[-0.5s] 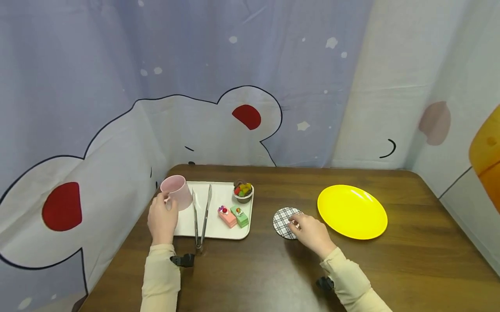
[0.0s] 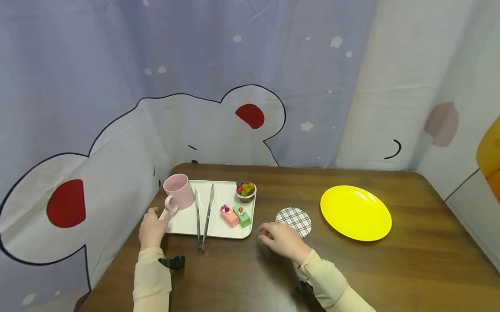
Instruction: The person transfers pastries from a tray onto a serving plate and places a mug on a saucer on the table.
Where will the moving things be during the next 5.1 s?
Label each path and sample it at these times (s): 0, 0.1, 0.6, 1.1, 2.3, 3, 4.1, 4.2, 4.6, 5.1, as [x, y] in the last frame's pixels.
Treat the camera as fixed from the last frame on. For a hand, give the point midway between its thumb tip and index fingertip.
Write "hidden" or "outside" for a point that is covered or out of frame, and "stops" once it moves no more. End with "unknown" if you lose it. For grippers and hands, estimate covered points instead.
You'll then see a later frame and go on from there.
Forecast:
metal tongs: [204, 216] [204, 216] [204, 216] [204, 216] [204, 216] [205, 213] [214, 219] [216, 219] [238, 207] [254, 216]
left hand: [161, 211] [162, 213] [164, 221] stops
right hand: [257, 232] [253, 232] [235, 229] [213, 222] [192, 225] [202, 229] [215, 221] [218, 220] [241, 213] [262, 220]

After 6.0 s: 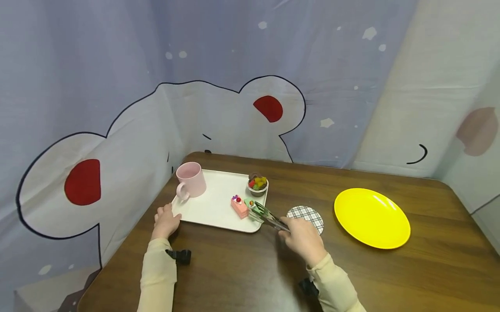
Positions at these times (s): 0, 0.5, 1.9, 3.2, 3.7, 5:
metal tongs: [272, 220] [273, 219] [323, 204] [372, 214] [376, 218] [365, 208]
green cake slice: [254, 209] [254, 208] [303, 186] [347, 194] [349, 203] [351, 209]
right hand: [276, 227] [278, 225] [329, 215] [376, 223] [383, 230] [369, 217]

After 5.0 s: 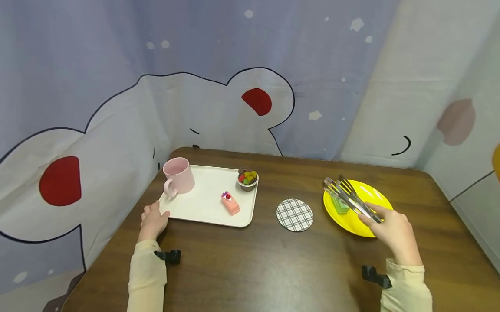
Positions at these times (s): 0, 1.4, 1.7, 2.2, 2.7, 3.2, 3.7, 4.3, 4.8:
metal tongs: [353, 199] [255, 205] [252, 207] [254, 209] [257, 208] [275, 196] [289, 193] [311, 190] [340, 191]
pink cake slice: [230, 204] [230, 204] [230, 204] [230, 201] [231, 199] [246, 185] [256, 183] [280, 177] [309, 173]
right hand: [357, 208] [261, 210] [259, 213] [259, 216] [262, 213] [282, 203] [295, 200] [318, 199] [346, 202]

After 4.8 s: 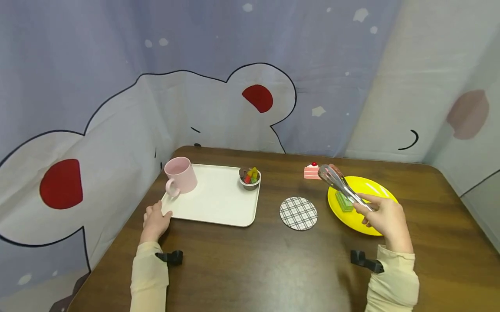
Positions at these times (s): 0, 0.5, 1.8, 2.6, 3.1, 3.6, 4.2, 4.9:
metal tongs: [345, 189] [379, 195] [382, 205] [378, 198] [366, 190] [340, 192] [315, 196] [301, 190]
pink cake slice: [312, 172] [346, 176] [357, 196] stops
right hand: [351, 200] [385, 206] [389, 215] [384, 209] [368, 200] [344, 200] [321, 201] [309, 194]

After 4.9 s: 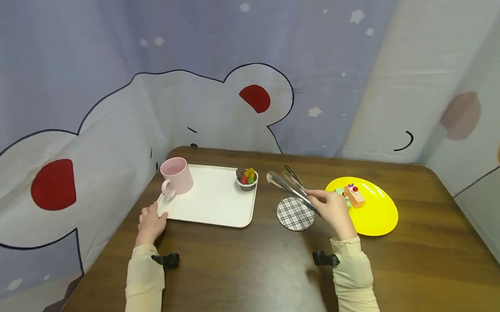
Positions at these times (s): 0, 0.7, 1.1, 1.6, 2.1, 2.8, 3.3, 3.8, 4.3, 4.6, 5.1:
metal tongs: [298, 191] [296, 193] [290, 196] [270, 197] [264, 192] [257, 193] [255, 192] [253, 190] [249, 187] [248, 190] [252, 191]
fruit tart in white cup: [246, 178] [246, 178] [246, 178] [246, 178] [246, 176] [241, 175] [240, 175] [238, 175] [236, 176] [236, 175] [239, 177]
right hand: [306, 194] [301, 196] [296, 198] [278, 200] [272, 198] [262, 204] [266, 199] [258, 195] [252, 192] [250, 200] [254, 203]

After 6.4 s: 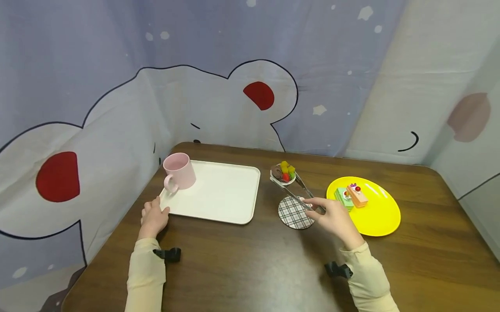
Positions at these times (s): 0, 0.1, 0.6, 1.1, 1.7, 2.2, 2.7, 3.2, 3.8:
metal tongs: [298, 192] [303, 190] [318, 189] [338, 186] [361, 188] [378, 191] [396, 201] [388, 208] [387, 214]
fruit tart in white cup: [284, 173] [289, 172] [304, 170] [324, 166] [348, 166] [367, 168] [387, 178] [378, 185] [373, 187]
right hand: [301, 206] [307, 206] [320, 204] [336, 202] [356, 200] [373, 203] [389, 212] [384, 216] [386, 216]

